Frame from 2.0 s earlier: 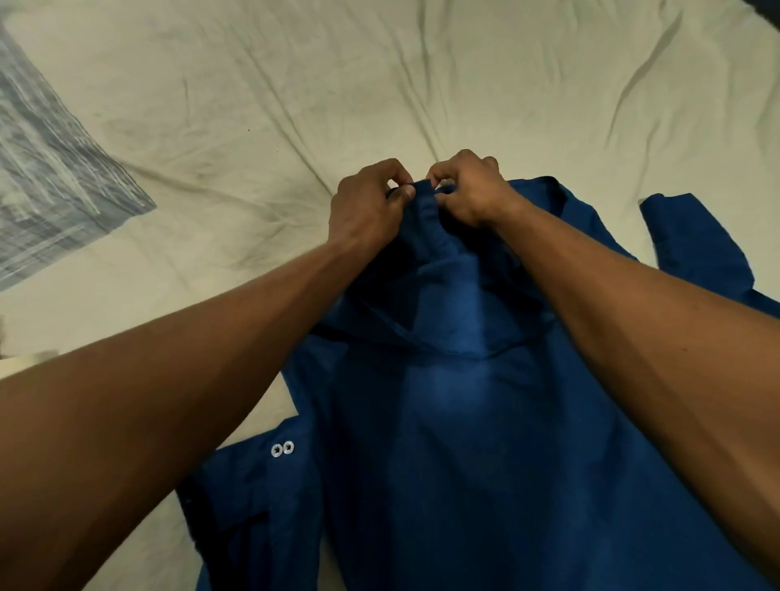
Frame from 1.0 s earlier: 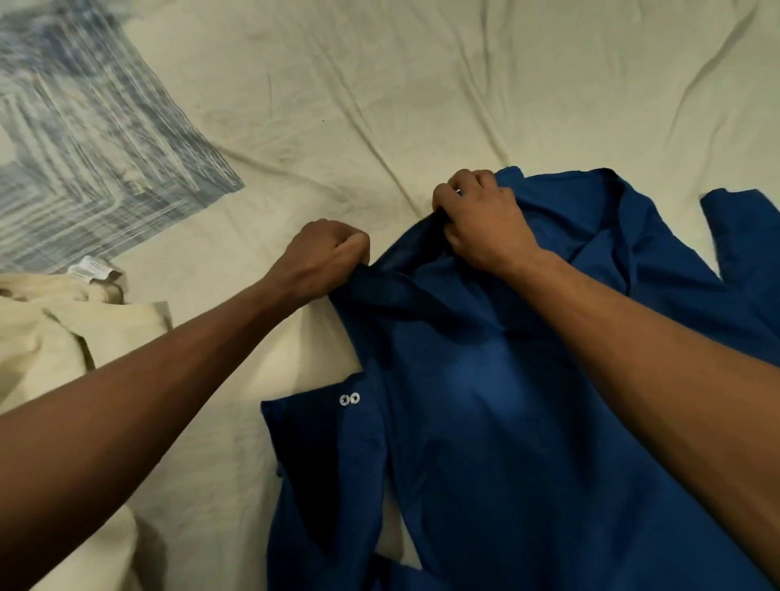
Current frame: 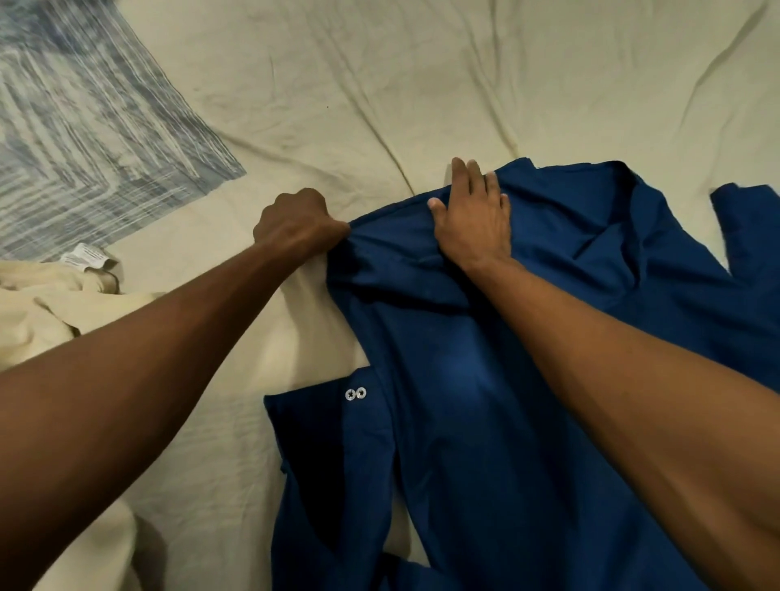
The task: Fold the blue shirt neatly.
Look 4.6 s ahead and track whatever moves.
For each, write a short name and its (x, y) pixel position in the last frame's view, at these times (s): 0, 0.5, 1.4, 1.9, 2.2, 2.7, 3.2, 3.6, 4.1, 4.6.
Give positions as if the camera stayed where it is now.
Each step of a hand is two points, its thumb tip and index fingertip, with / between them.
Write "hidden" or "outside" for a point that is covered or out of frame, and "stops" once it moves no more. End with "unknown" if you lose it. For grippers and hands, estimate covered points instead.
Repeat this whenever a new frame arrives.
blue long-sleeved shirt: (561, 457) (586, 494) (577, 435) (562, 429) (603, 426) (581, 441) (584, 432) (566, 421) (553, 419) (553, 417)
left hand: (341, 227)/(324, 225) (378, 230)/(371, 223) (561, 211)/(567, 197) (548, 204)/(551, 170) (519, 195)/(551, 170) (396, 259)/(391, 258) (298, 225)/(303, 226) (291, 229)/(296, 221) (510, 269)/(503, 223) (565, 224)/(540, 184)
right hand: (436, 199)/(462, 160) (502, 247)/(519, 214) (662, 155)/(660, 143) (667, 155)/(665, 148) (653, 154)/(651, 135) (518, 290)/(521, 280) (470, 179)/(472, 180) (471, 174)/(470, 165) (522, 165)/(525, 158) (586, 165)/(587, 162)

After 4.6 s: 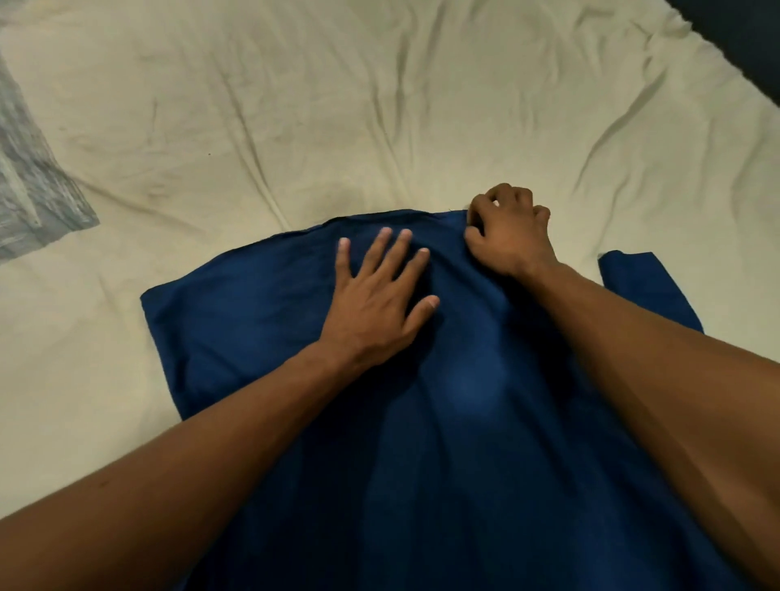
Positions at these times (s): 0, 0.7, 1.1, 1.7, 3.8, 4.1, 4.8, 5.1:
blue long-sleeved shirt: (420, 506) (440, 498) (443, 498) (430, 522) outside outside outside outside
left hand: (435, 294)/(421, 247) (475, 299)/(464, 247) (479, 309)/(491, 268) (445, 300)/(445, 247) unknown
right hand: (473, 228)/(476, 224) (517, 227)/(518, 227) (543, 206)/(543, 203) (466, 288)/(474, 248) outside outside outside outside

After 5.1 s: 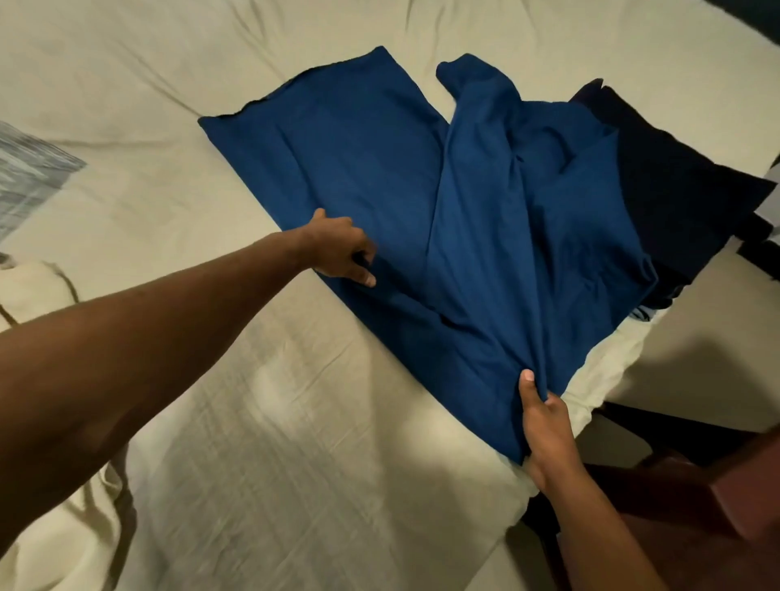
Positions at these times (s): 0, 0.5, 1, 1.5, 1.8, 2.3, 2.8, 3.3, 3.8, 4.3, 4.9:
blue long-sleeved shirt: (451, 238) (448, 235) (437, 225) (418, 210) (421, 207) (410, 194) (401, 193) (401, 197) (397, 180) (383, 159) (405, 217)
left hand: (375, 280)/(360, 265) (338, 238)/(325, 235) (309, 212)/(306, 199) (238, 103)/(227, 94) (245, 107)/(222, 102) (227, 101)/(209, 109) (206, 74)/(188, 79) (208, 126)/(205, 135) (212, 115)/(207, 125) (197, 119)/(188, 112) (254, 163)/(241, 134)
right hand: (528, 364)/(518, 367) (525, 361)/(550, 347) (340, 240)/(349, 229) (297, 197)/(307, 202) (301, 173)/(311, 186) (283, 135)/(296, 143) (288, 134)/(312, 144) (286, 134)/(309, 142) (275, 123)/(301, 148) (268, 118)/(287, 108) (290, 252)/(310, 214)

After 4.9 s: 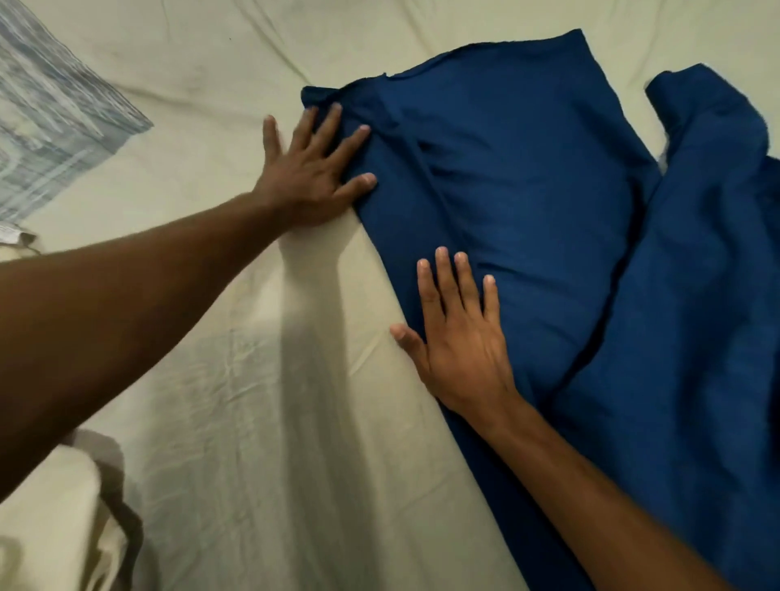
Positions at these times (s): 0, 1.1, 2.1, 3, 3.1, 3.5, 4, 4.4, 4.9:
blue long-sleeved shirt: (585, 323) (627, 367) (616, 365) (584, 325) (584, 325) (584, 325) (550, 322) (630, 333) (598, 340)
left hand: (370, 173)/(359, 124) (563, 541)/(542, 446) (720, 303)/(715, 306) (469, 369)/(447, 308) (501, 378)/(472, 315) (686, 276)/(661, 250) (736, 158)/(721, 154) outside (496, 235)/(495, 226)
right hand: (397, 322)/(430, 264) outside outside (565, 558)/(579, 499) (587, 567)/(591, 512) (691, 416)/(650, 402) (705, 368)/(634, 358) (769, 367)/(648, 359) (708, 426)/(643, 402)

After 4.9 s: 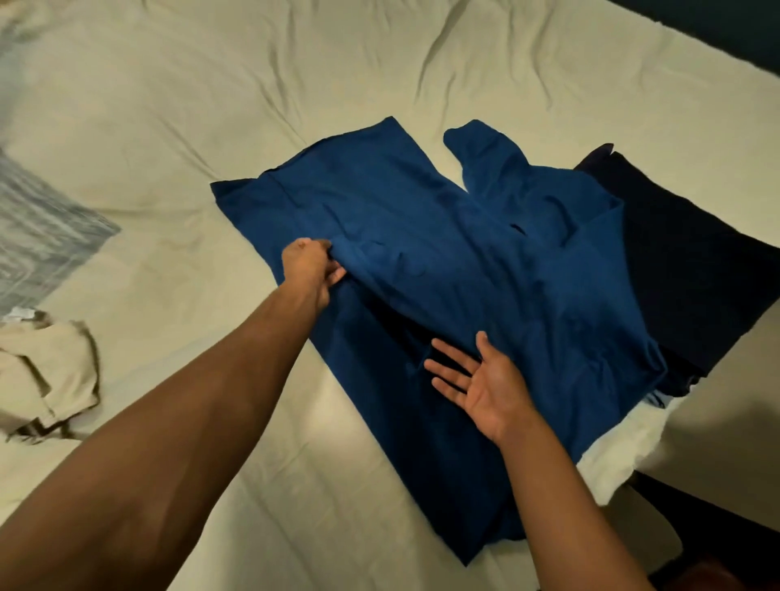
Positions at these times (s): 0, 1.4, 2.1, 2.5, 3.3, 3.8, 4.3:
blue long-sleeved shirt: (457, 311) (463, 321) (468, 323) (460, 312) (435, 287) (452, 300) (437, 314)
left hand: (330, 246)/(325, 240) (248, 205)/(248, 194) (246, 228)/(246, 226) (239, 225)/(228, 218) (242, 220)/(243, 222) (235, 212)/(222, 211) (350, 356)/(354, 314)
right hand: (476, 332)/(449, 332) (398, 413)/(370, 409) (329, 365)/(316, 373) (321, 228)/(317, 236) (281, 219)/(274, 209) (331, 280)/(320, 245) (402, 380)/(418, 341)

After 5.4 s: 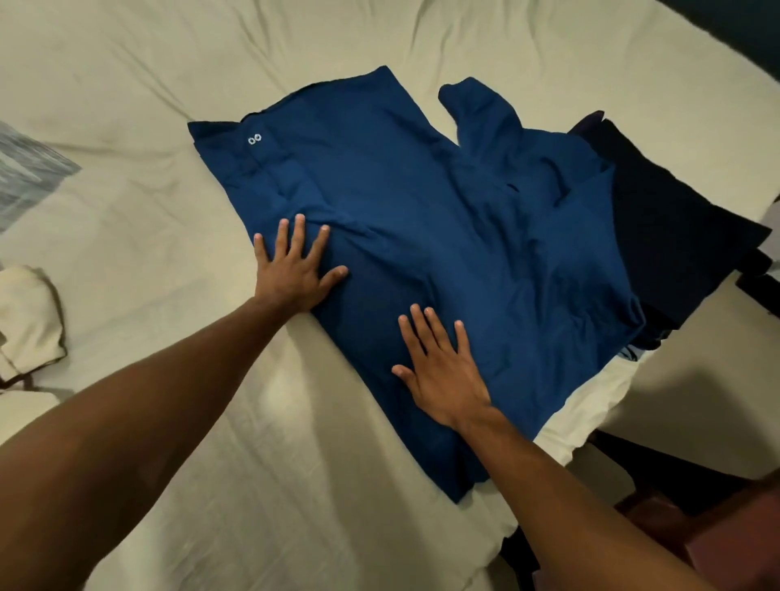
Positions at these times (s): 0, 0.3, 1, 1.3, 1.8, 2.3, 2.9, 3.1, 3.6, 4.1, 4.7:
blue long-sleeved shirt: (433, 274) (433, 274) (444, 265) (444, 256) (404, 289) (397, 294) (382, 284) (378, 272) (371, 275) (380, 272) (400, 288)
left hand: (343, 265)/(322, 226) (364, 282)/(355, 244) (469, 165)/(479, 159) (443, 166)/(450, 159) (383, 244)/(389, 232) (388, 188)/(381, 180) (360, 129)/(353, 111) (326, 101)/(326, 87) (287, 98)/(291, 89) (358, 149)/(347, 126) (480, 190)/(497, 187)
right hand: (399, 362)/(410, 316) (408, 337)/(416, 310) (624, 213)/(629, 225) (634, 202)/(637, 222) (483, 349)/(492, 364) (486, 251)/(496, 242) (374, 207)/(377, 190) (372, 213)/(364, 184) (361, 203)/(351, 174) (385, 214)/(377, 186) (508, 332)/(513, 310)

